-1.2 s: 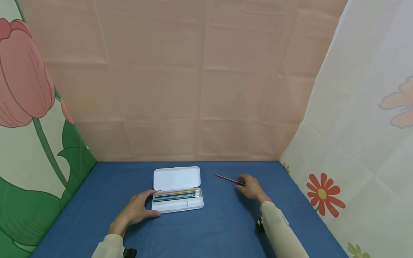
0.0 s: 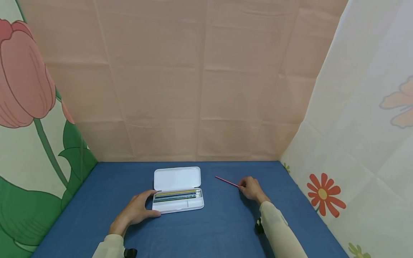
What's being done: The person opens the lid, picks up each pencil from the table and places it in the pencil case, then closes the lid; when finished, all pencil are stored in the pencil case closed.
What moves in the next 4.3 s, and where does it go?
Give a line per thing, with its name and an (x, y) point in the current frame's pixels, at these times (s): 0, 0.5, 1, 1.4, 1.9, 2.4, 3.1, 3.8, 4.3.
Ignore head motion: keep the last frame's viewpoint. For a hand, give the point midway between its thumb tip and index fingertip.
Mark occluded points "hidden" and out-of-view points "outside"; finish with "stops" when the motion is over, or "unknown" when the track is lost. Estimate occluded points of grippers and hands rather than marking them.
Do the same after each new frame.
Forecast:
red pencil: (233, 183) (230, 181) (216, 180) (203, 183) (189, 188) (179, 191) stops
right hand: (237, 187) (233, 185) (221, 183) (210, 185) (197, 188) (187, 191) (184, 192) stops

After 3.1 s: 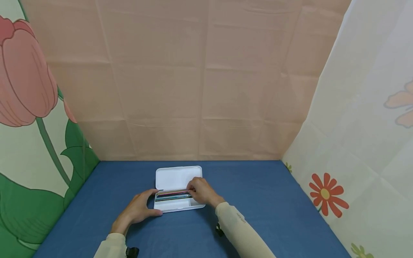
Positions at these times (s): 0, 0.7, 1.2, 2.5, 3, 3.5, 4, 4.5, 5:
left hand: (159, 201) (158, 202) (158, 202) (158, 201) (157, 199) (155, 197) (157, 196) (159, 191) (161, 190)
right hand: (185, 192) (184, 192) (184, 192) (198, 171) (197, 170) (198, 171) (199, 174) (196, 183) (195, 189)

